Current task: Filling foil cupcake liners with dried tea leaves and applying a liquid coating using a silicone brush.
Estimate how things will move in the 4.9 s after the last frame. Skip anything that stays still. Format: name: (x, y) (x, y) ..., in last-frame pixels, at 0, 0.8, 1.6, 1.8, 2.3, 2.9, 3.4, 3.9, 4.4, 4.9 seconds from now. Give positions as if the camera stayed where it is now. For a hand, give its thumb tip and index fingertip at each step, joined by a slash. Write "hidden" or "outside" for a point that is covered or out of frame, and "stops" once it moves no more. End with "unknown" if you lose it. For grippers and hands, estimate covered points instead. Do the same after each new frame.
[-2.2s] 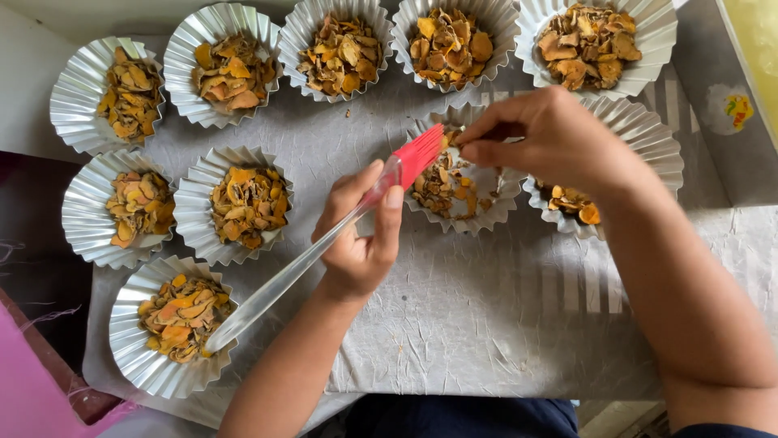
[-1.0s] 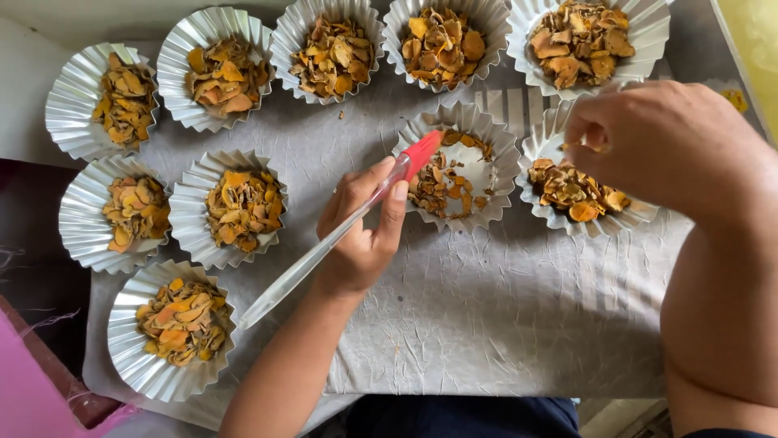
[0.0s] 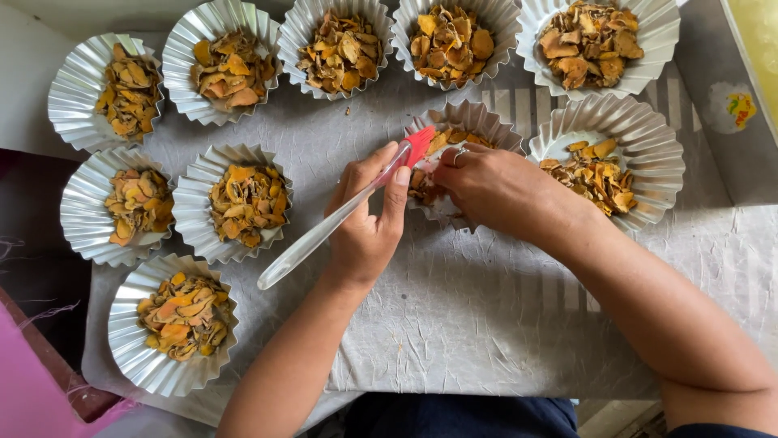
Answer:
red silicone brush with clear handle: (359, 198) (373, 227) (352, 200) (343, 204) (345, 195) (354, 194) (347, 199) (369, 205) (355, 212) (358, 205)
left hand: (404, 168)/(394, 142) (420, 202)/(412, 176) (392, 174)/(383, 144) (385, 177)/(372, 147) (385, 172)/(375, 140) (396, 168)/(387, 139) (390, 169)/(380, 139) (406, 189)/(396, 157) (402, 186)/(391, 155) (404, 181)/(391, 150)
right hand: (452, 186)/(451, 186) (509, 158)/(499, 146) (475, 255)/(458, 207) (473, 211)/(477, 219) (432, 203)/(413, 168) (449, 184)/(438, 147) (440, 162)/(443, 162) (471, 137)/(457, 129) (550, 139)/(543, 128) (499, 172)/(494, 147)

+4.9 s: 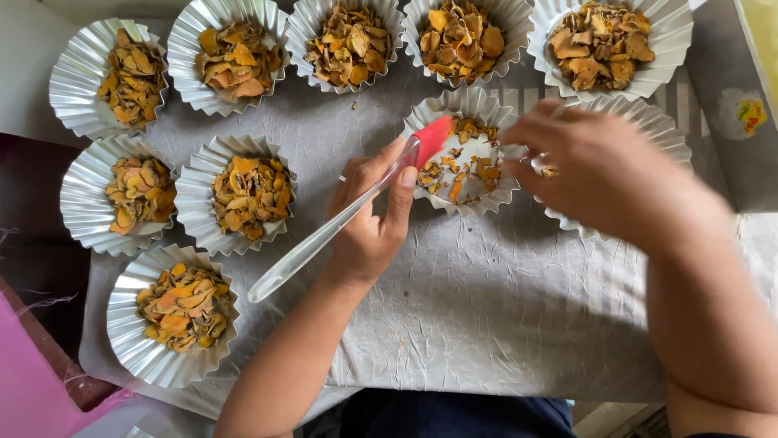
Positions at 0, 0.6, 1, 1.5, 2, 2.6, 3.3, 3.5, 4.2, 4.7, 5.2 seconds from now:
red silicone brush with clear handle: (362, 200) (348, 184) (343, 182) (339, 183) (361, 194) (382, 201) (365, 178) (435, 120) (453, 85) (434, 91) (436, 92)
left hand: (409, 177)/(398, 145) (393, 160)/(379, 126) (391, 159)/(374, 125) (389, 161)/(372, 127) (408, 178)/(402, 150) (424, 188)/(420, 158) (430, 173)/(425, 151) (479, 175)/(479, 165) (494, 144)/(485, 145) (465, 156)/(464, 158) (471, 137)/(469, 131)
right hand: (505, 171)/(500, 145) (434, 185)/(446, 131) (442, 180)/(450, 155) (447, 165)/(446, 159) (467, 140)/(461, 130) (503, 137)/(492, 115) (544, 184)/(539, 159) (524, 202)/(523, 205) (519, 193)/(535, 219) (516, 197)/(535, 222) (508, 213)/(530, 221)

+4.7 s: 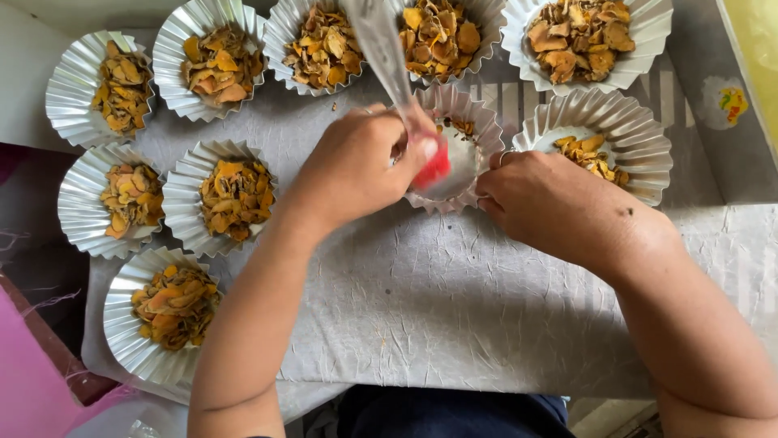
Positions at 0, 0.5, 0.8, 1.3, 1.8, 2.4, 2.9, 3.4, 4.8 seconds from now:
red silicone brush with clear handle: (399, 91) (397, 92) (409, 102) (284, 167) (298, 164) (298, 173) (347, 207) (325, 190) (308, 180)
left hand: (432, 154)/(434, 156) (433, 136)/(433, 129) (416, 143)/(421, 135) (339, 152)/(340, 130) (329, 151)/(335, 131) (325, 161)/(334, 140) (380, 186)/(380, 156) (361, 177)/(362, 144) (345, 164)/(340, 131)
right hand: (488, 194)/(508, 218) (481, 210)/(505, 217) (481, 196)/(494, 209) (453, 155)/(462, 129) (403, 166)/(424, 127) (425, 142)/(424, 132) (442, 128)/(439, 127) (573, 137)/(568, 132) (421, 153)/(428, 127)

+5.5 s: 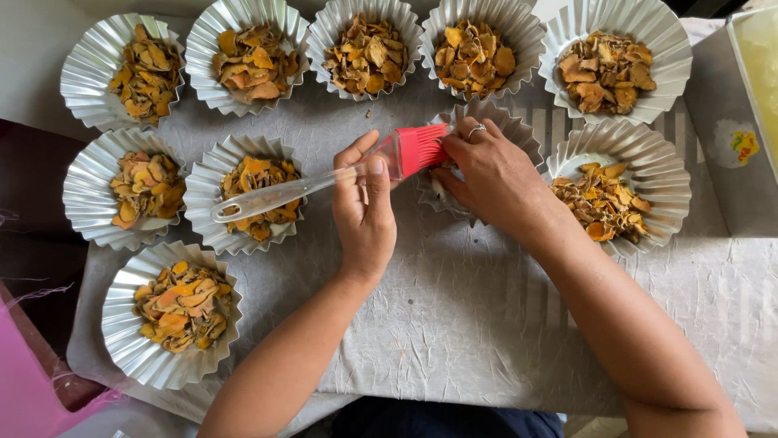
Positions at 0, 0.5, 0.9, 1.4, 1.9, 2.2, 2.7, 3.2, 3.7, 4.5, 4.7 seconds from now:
red silicone brush with clear handle: (340, 175) (337, 176) (350, 190) (395, 205) (388, 190) (439, 159) (480, 105) (462, 90) (461, 84) (351, 174) (340, 166)
left hand: (377, 165)/(376, 138) (376, 165)/(373, 140) (389, 181)/(387, 150) (429, 198)/(428, 162) (438, 183)/(438, 152) (477, 168)/(472, 156) (518, 127)/(506, 142) (488, 114)/(476, 135) (474, 132)/(466, 138) (392, 160)/(371, 120) (378, 157)/(356, 119)
right hand: (434, 176)/(450, 157) (441, 172)/(446, 172) (483, 150)/(477, 139) (499, 153)/(489, 147) (620, 163)/(628, 163) (628, 171)/(645, 186) (626, 157)/(657, 176) (620, 152)/(632, 166) (597, 161)/(598, 140) (441, 174)/(473, 135) (434, 168)/(461, 142)

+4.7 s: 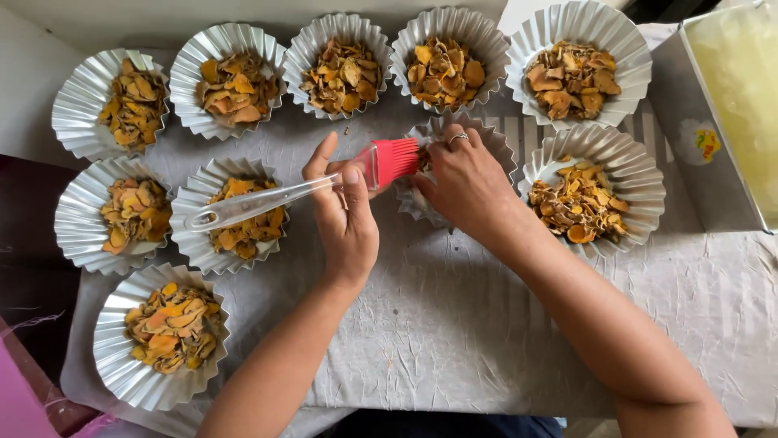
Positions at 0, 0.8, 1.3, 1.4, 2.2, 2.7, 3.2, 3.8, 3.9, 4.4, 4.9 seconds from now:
red silicone brush with clear handle: (314, 185) (310, 185) (332, 206) (333, 206) (423, 119) (391, 121) (325, 188) (318, 186) (320, 184) (325, 201) (328, 197)
left hand: (350, 175)/(328, 140) (343, 176)/(325, 141) (370, 196)/(362, 160) (376, 198)/(370, 163) (460, 135)/(456, 128) (438, 128)/(435, 128) (355, 167)/(343, 132) (351, 170)/(341, 136) (351, 171)/(342, 137) (364, 191)/(362, 161) (366, 187)/(364, 160)
right hand: (412, 182)/(436, 155) (424, 167)/(427, 164) (473, 144)/(469, 140) (512, 151)/(510, 141) (561, 156)/(564, 152) (546, 152)/(546, 142) (423, 182)/(432, 159) (411, 179)/(418, 174) (413, 180)/(422, 174) (504, 155)/(502, 149) (607, 151)/(591, 153)

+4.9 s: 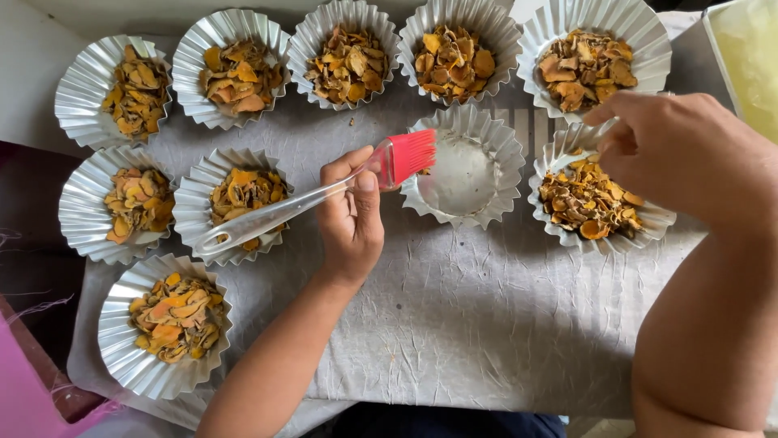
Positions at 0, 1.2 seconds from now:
red silicone brush with clear handle: (328, 191) (342, 199)
right hand: (618, 147)/(602, 148) (452, 143)/(454, 145)

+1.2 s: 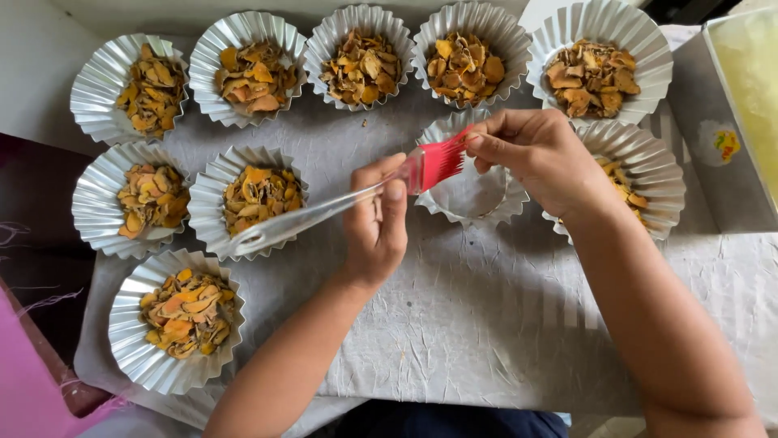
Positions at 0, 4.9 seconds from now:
red silicone brush with clear handle: (362, 195) (393, 50)
fluted foil cup with dried orange slices: (613, 186) (497, 185)
left hand: (394, 185)/(397, 157) (443, 228)/(444, 216)
right hand: (471, 142)/(472, 144) outside

